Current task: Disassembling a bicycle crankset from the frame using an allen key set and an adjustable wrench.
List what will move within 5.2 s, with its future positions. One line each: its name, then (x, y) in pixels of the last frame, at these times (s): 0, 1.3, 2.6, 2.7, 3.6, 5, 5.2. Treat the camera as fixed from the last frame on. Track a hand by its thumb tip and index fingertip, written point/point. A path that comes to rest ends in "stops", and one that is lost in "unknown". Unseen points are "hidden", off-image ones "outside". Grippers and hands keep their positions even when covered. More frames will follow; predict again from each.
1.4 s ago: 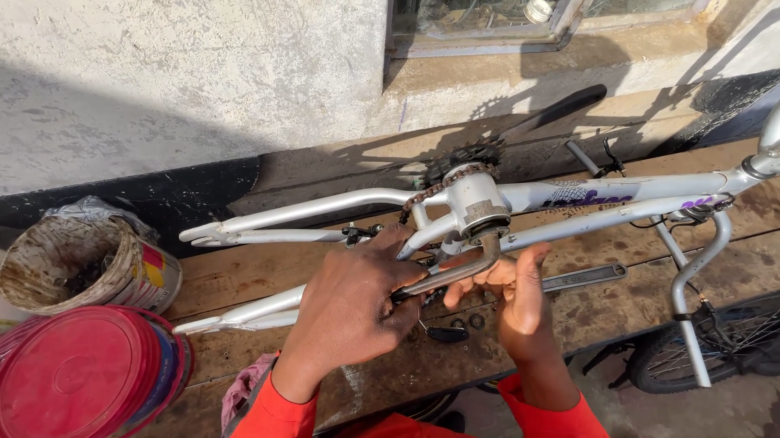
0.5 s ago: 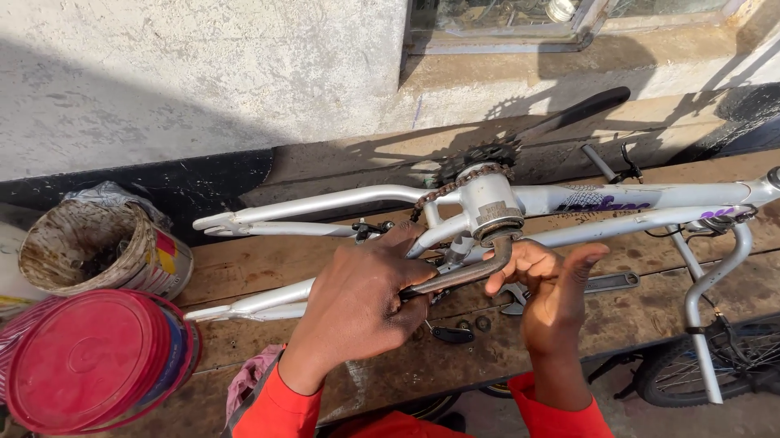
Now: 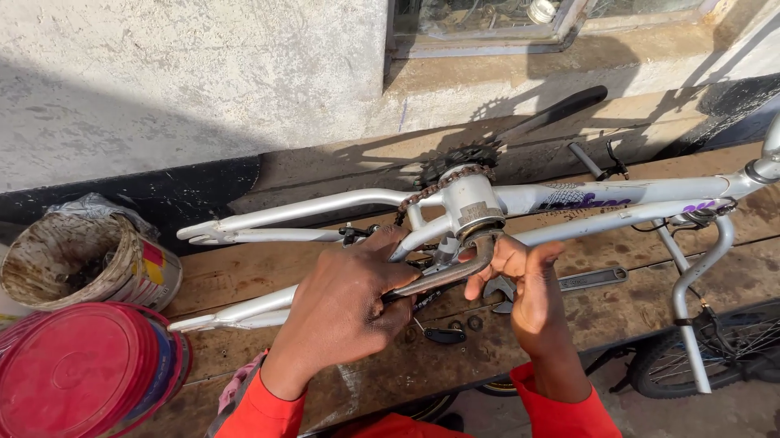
right hand: (559, 244)/(517, 284) (557, 261)/(457, 266) (609, 265)/(502, 264) (551, 276)/(448, 290) (619, 271)/(500, 247) (565, 262)/(487, 254) (526, 265)/(438, 314)

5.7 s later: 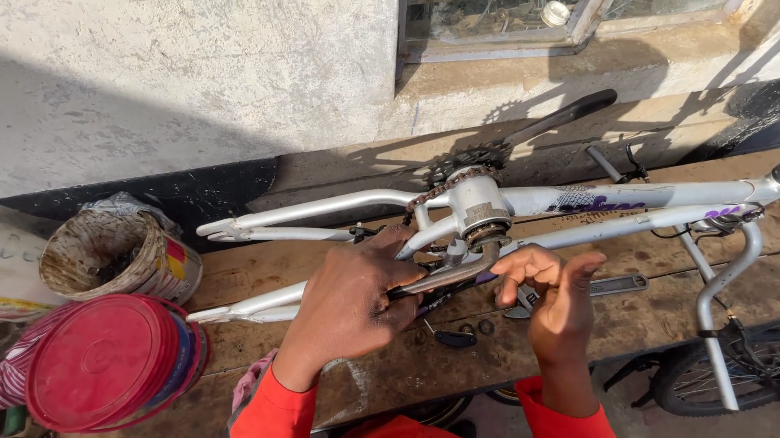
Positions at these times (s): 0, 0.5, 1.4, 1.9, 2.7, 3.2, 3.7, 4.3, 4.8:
black threaded bearing cone: (487, 237) (488, 239) (487, 245) (453, 274) (427, 284) (428, 291) (432, 298) (395, 313) (346, 336)
left hand: (400, 306)/(385, 304) (402, 304)/(388, 301) (403, 307)/(385, 301) (400, 308)/(386, 305) (455, 320)/(420, 282) (447, 316)/(421, 263) (452, 312)/(431, 271) (427, 322)/(389, 283) (372, 342)/(334, 331)
right hand: (599, 265)/(490, 278) (559, 268)/(485, 270) (543, 280)/(439, 316) (541, 267)/(459, 292) (461, 272)/(440, 262) (460, 276)/(439, 266) (464, 272)/(443, 267) (465, 274)/(442, 271) (467, 274)/(443, 276)

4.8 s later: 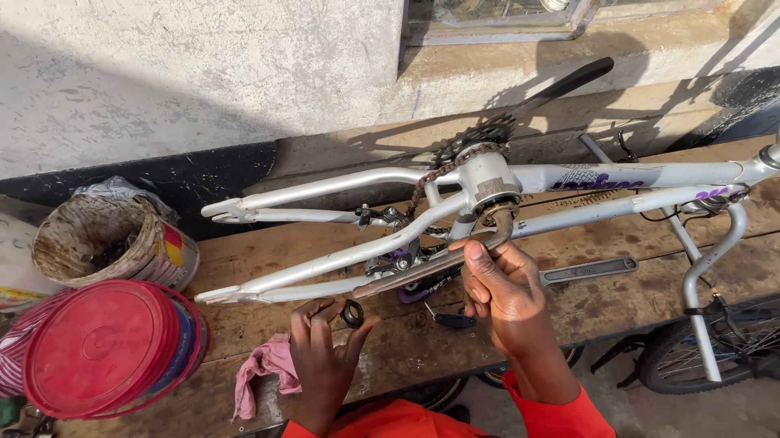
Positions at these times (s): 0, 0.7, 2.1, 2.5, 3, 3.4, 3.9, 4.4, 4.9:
black threaded bearing cone: (352, 314) (384, 339) stops
brass-colored ball bearing ring: (497, 204) (497, 204) (494, 220) (486, 225) (484, 234) (401, 269) (314, 350) (405, 345) (401, 344)
left hand: (376, 321)/(339, 311) (389, 360)/(371, 322) (451, 131)/(469, 126) (447, 131)/(467, 127) (450, 132)/(470, 130) (448, 135)/(464, 129) (448, 133)/(467, 136) (449, 133)/(466, 132) (447, 134)/(464, 130)
right hand: (474, 248)/(449, 253) (469, 249)/(446, 248) (520, 227)/(498, 226) (504, 244)/(510, 233) (492, 254)/(497, 249) (411, 284)/(415, 271) (323, 349)/(325, 339) (408, 338)/(415, 344) (404, 332)/(405, 327)

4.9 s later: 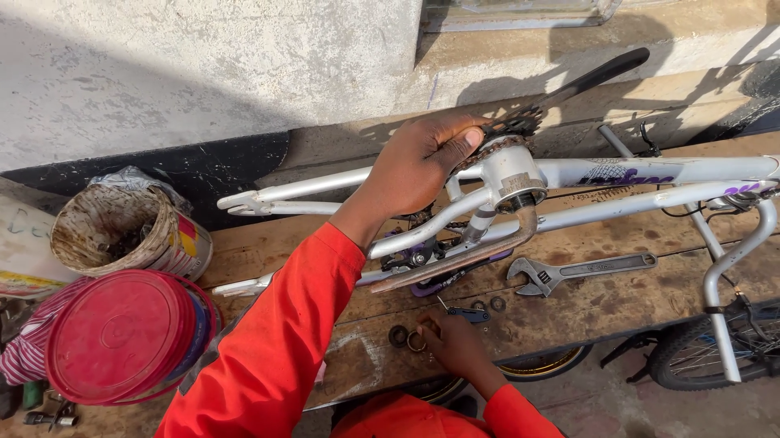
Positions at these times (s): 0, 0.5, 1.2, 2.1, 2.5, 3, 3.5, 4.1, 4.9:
one-piece crankset with chainrings: (506, 151) (511, 146) (510, 128) (494, 130) (481, 130) (471, 128) (473, 125) (475, 131) (504, 138)
left hand: (477, 132)/(492, 127) (478, 118)/(499, 113) (557, 74)/(533, 106) (518, 72)/(502, 117) (503, 61)/(476, 113) (487, 64)/(448, 94) (493, 77)/(464, 78) (492, 83)/(495, 100) (527, 105)/(539, 99)
right hand: (420, 328)/(420, 323) (529, 250)/(494, 228) (485, 238)/(475, 237) (510, 218)/(495, 230) (490, 242)/(476, 255) (501, 241)/(470, 252) (516, 220)/(477, 238) (490, 245)/(465, 274) (457, 290)/(444, 315)

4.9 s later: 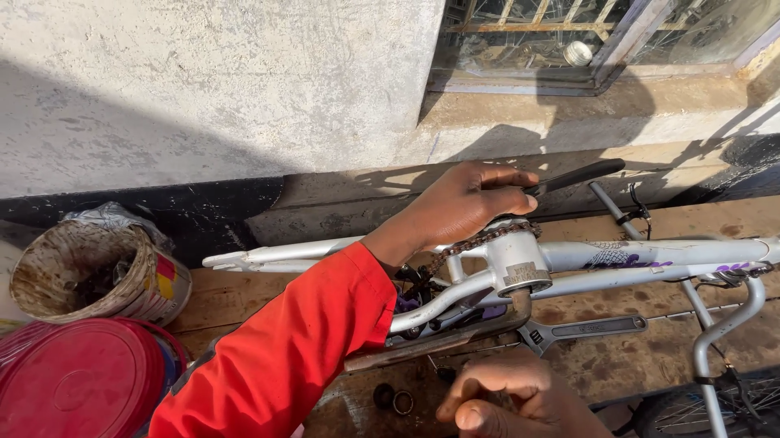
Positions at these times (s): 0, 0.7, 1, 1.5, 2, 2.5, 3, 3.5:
one-piece crankset with chainrings: (505, 224) (500, 225) (501, 223) (504, 212) (488, 189) (489, 190) (495, 185) (496, 190)
folding allen key set: (448, 375) (457, 372) (462, 375) (672, 308) (577, 207) (561, 224) (572, 213) (574, 217)
left hand: (531, 200)/(541, 186) (518, 194)/(536, 179) (515, 190)/(534, 184) (518, 183)/(539, 176) (498, 157)/(523, 148) (497, 163)/(509, 156) (495, 164)/(517, 160) (498, 173)/(517, 163)
right hand: (454, 400)/(437, 417) (460, 383)/(467, 355) (461, 379)/(453, 357) (685, 343)/(640, 284) (578, 221)/(537, 195) (567, 237)/(539, 212) (573, 249)/(572, 195) (584, 256)/(581, 188)

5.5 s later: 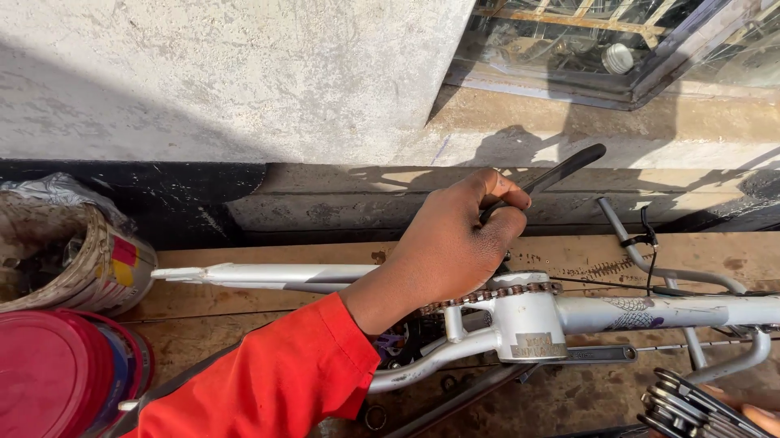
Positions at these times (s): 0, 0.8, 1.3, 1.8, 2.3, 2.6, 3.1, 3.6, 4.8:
one-piece crankset with chainrings: (501, 263) (510, 288) (521, 282) (512, 276) (501, 261) (499, 260) (500, 252) (507, 247) (257, 156)
folding allen key set: (697, 411) outside outside outside (435, 398) stops
left hand: (511, 213)/(523, 211) (534, 228)/(489, 231) (575, 229)/(528, 207) (565, 226)/(515, 210) (545, 210)/(508, 194) (544, 206)/(510, 193) (568, 202)/(511, 169) (586, 171)/(500, 137) unknown
right hand: (731, 364)/(744, 331) outside outside outside (435, 412)/(454, 388) (678, 368)/(666, 357) (512, 280)/(505, 265) (498, 228)/(496, 192) (265, 140)/(199, 20)

